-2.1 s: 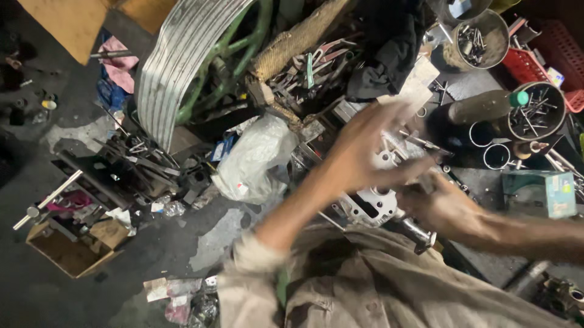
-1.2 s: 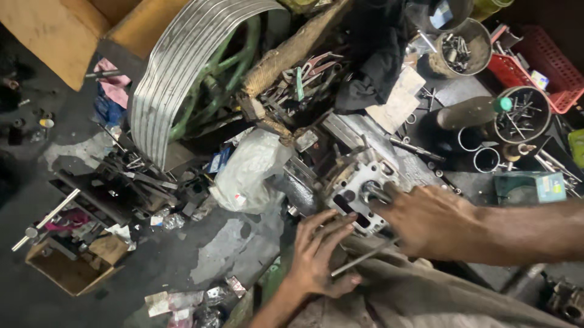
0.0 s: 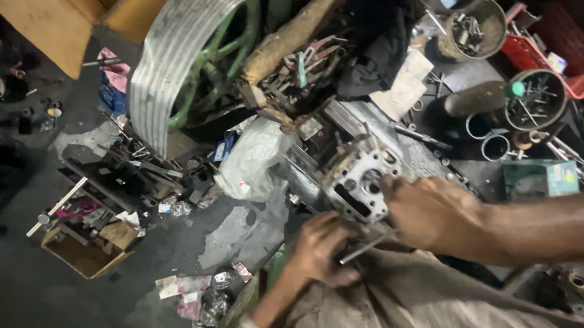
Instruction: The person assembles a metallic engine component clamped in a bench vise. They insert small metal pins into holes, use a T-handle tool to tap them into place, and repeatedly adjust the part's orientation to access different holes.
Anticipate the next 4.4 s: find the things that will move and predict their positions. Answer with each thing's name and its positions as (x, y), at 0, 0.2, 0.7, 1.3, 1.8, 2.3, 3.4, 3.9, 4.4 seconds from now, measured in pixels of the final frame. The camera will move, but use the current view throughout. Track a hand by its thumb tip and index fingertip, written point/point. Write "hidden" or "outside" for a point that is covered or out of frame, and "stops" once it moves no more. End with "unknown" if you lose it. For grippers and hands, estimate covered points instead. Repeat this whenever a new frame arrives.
steel T-handle tool: (394, 228) (402, 236) (417, 209) (396, 233) (421, 204) (401, 219) (404, 209) (416, 204) (431, 198)
left hand: (365, 264)/(353, 230) (378, 254)/(366, 201) (433, 157)/(398, 160) (379, 262)/(360, 215) (500, 148)/(494, 143) (359, 244)/(356, 221) (373, 247)/(354, 254) (427, 187)/(444, 148) (440, 211)/(399, 209)
right hand: (400, 220)/(397, 196) (431, 236)/(420, 224) (490, 175)/(486, 135) (414, 232)/(401, 190) (430, 199)/(398, 183) (419, 216)/(422, 209) (415, 201)/(388, 163) (406, 207)/(405, 197) (489, 192)/(498, 136)

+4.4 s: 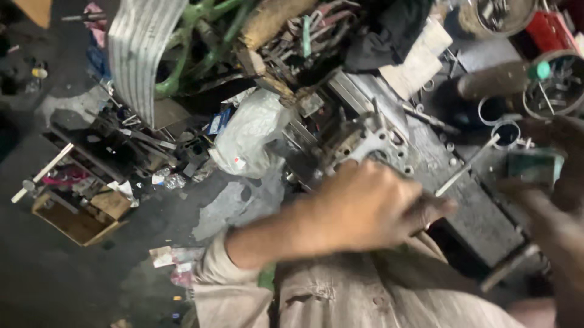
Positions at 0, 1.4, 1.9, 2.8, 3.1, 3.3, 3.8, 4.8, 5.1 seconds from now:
steel T-handle tool: (436, 195) (406, 201) (403, 207) (399, 218) (419, 205) (432, 198) (405, 214) (496, 230) (475, 184)
left hand: (446, 209)/(402, 205) (367, 233)/(359, 238) (425, 187)/(446, 126) (374, 255)/(351, 200) (455, 161)/(459, 103) (523, 138)/(491, 128) (363, 261)/(336, 264) (483, 79)/(491, 63) (302, 124)/(304, 115)
right hand: (496, 191)/(509, 133) (411, 202)/(389, 157) (411, 216)/(395, 208) (424, 198)/(411, 174) (406, 199)/(405, 192) (429, 187)/(405, 180) (418, 196)/(398, 162) (460, 208)/(441, 194) (473, 207)/(468, 193)

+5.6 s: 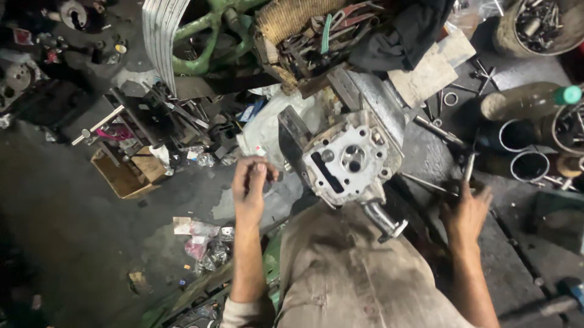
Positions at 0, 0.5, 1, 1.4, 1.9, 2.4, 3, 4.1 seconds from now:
steel T-handle tool: (466, 178) (473, 193) (470, 187) (463, 195) (449, 190) (454, 187) stops
left hand: (262, 168)/(265, 165) (270, 181)/(272, 178) (346, 221)/(339, 184) (378, 235)/(365, 213) (340, 144)/(349, 110) (232, 174)/(223, 171) (289, 171)/(281, 161) (328, 114)/(327, 101)
right hand: (442, 207)/(465, 176) (456, 203)/(467, 182) (459, 193)/(466, 186) (458, 204)/(459, 201) (435, 190)/(435, 182) (419, 184)/(417, 171) (338, 207)/(332, 177) (549, 261)/(574, 271)

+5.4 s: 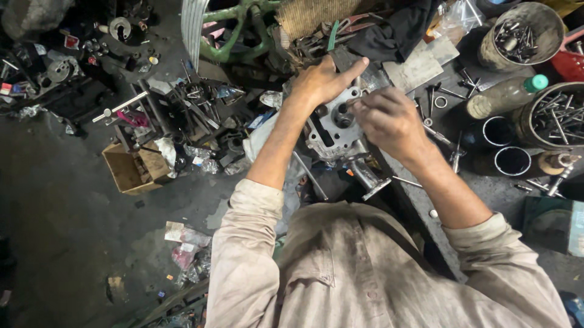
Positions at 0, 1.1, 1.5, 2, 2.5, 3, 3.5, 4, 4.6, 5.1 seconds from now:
small metal engine valve: (347, 108) (345, 115) (344, 118) (333, 127) (391, 102) (455, 74) (469, 36) (469, 36) (469, 36) (461, 72)
left hand: (368, 67)/(330, 61) (366, 66)/(324, 60) (365, 63)/(327, 62) (366, 67)/(346, 72) (369, 65)/(336, 66) (374, 62)/(343, 72) (370, 59)/(334, 72) (378, 64)/(339, 78) (378, 63)/(343, 75) (378, 68)/(343, 77)
right hand: (355, 115)/(361, 114) (362, 153)/(351, 122) (365, 150)/(350, 117) (348, 136)/(343, 110) (535, 67)/(545, 47) (436, 85)/(439, 81) (439, 82)/(454, 62) (455, 176)/(473, 163) (458, 138)/(459, 116) (443, 91)/(447, 82)

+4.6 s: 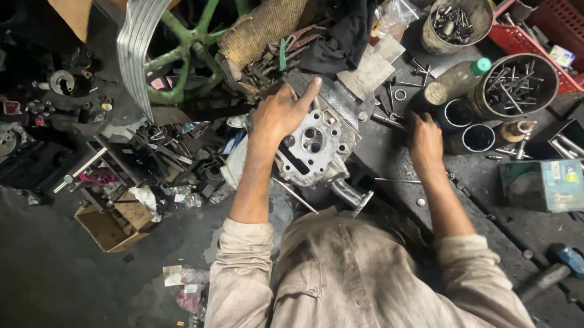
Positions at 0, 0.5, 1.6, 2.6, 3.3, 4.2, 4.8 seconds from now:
steel T-handle tool: (424, 176) (424, 176) (441, 172) (350, 189) (345, 179) (360, 169) (350, 153)
small metal engine valve: (406, 84) (384, 93) (354, 84) stops
left hand: (318, 84)/(293, 97) (320, 89)/(294, 99) (317, 88)/(292, 103) (263, 116)/(262, 117) (267, 119)/(267, 124) (248, 137)/(244, 134) (339, 183)/(328, 187)
right hand: (416, 135)/(412, 114) (386, 98)/(388, 90) (439, 175)/(448, 164) (377, 177)/(348, 157) (361, 159)/(331, 157) (411, 137)/(396, 123) (376, 146)/(315, 142)

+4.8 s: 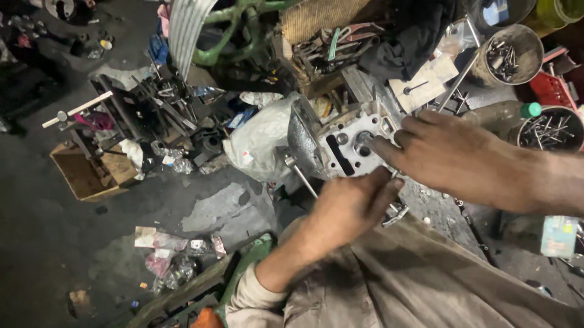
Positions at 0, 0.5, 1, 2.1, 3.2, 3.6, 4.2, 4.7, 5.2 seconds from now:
steel T-handle tool: (406, 159) (410, 204) (440, 195) hidden (408, 224) (418, 193) (391, 209) (427, 195) (412, 179)
left hand: (402, 189)/(383, 190) (379, 245)/(363, 210) (524, 155)/(513, 157) (430, 180)/(448, 128) (375, 239)/(363, 167) (509, 135)/(512, 145) (355, 230)/(340, 181) (510, 148)/(504, 142) (384, 198)/(356, 217)
right hand: (434, 159)/(372, 140) (415, 198)/(391, 175) (426, 180)/(419, 168) (419, 209)/(422, 184) (432, 222)/(425, 216) (423, 187)/(410, 178) (415, 213)/(411, 209) (403, 180)/(392, 179) (432, 195)/(417, 155)

